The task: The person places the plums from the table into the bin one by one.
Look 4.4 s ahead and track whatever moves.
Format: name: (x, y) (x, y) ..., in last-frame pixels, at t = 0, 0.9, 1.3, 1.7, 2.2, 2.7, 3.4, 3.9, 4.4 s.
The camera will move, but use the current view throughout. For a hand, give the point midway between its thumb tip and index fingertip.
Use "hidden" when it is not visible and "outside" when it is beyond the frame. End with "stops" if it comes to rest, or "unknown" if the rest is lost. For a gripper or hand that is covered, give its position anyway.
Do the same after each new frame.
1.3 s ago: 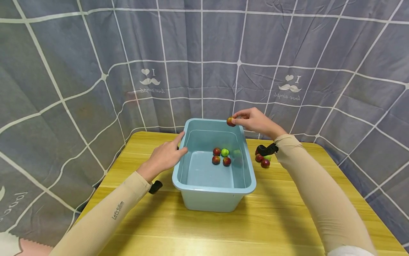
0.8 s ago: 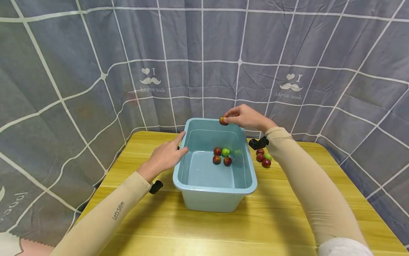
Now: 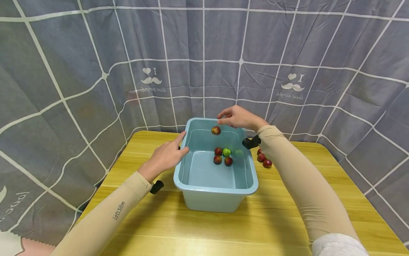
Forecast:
red and yellow plum: (216, 130) (202, 153) stops
right hand: (215, 121) (233, 123) (246, 128) (256, 133) (267, 140) (274, 147) (274, 157) (270, 160) (269, 162)

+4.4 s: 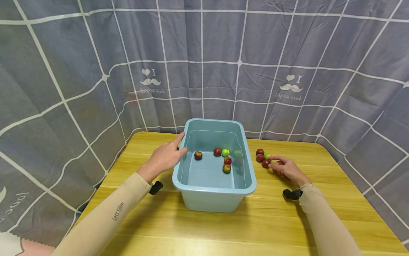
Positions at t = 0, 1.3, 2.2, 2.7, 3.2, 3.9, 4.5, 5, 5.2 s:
red plum: (265, 164) (266, 163) (266, 162) (266, 157) (265, 151) (261, 140) (256, 129) (248, 121) (244, 119)
right hand: (268, 162) (267, 163) (267, 161) (266, 157) (265, 150) (262, 140) (257, 129) (249, 121) (245, 118)

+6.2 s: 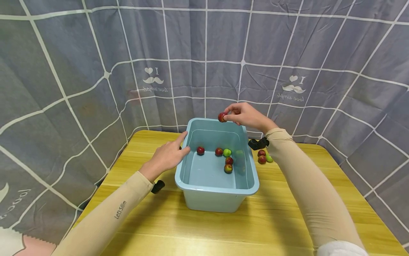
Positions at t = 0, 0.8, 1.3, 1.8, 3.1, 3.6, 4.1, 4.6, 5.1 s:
red plum: (222, 117) (214, 125) (215, 129) (207, 160) hidden hidden hidden hidden hidden
right hand: (222, 117) (213, 124) (213, 128) (213, 127) (249, 124) (263, 132) (269, 139) (272, 145) (272, 150)

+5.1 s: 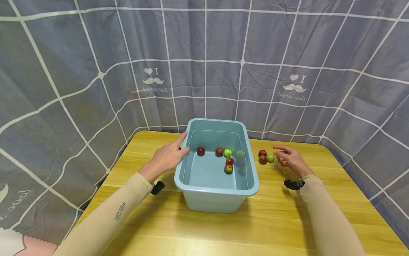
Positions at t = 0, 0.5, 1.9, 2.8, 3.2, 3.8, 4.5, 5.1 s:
green plum: (270, 158) (270, 158) (270, 157) (271, 157) (271, 156) (272, 151) (271, 140) (267, 130)
right hand: (272, 150) (270, 153) (269, 157) (270, 156) (271, 155) (270, 151) (269, 141) (266, 130)

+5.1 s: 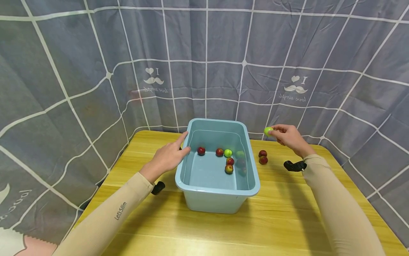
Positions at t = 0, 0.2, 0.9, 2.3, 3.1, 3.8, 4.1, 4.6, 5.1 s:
green plum: (268, 132) (266, 128) (254, 121) (217, 123) (208, 152) stops
right hand: (267, 131) (264, 129) (252, 121) (215, 124) (218, 123) (241, 120) (247, 121) (257, 128) (262, 138)

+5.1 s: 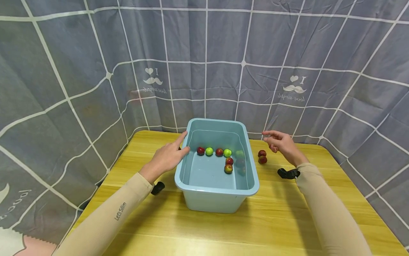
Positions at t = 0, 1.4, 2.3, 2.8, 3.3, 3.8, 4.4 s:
right hand: (262, 137) (265, 154) (262, 157) stops

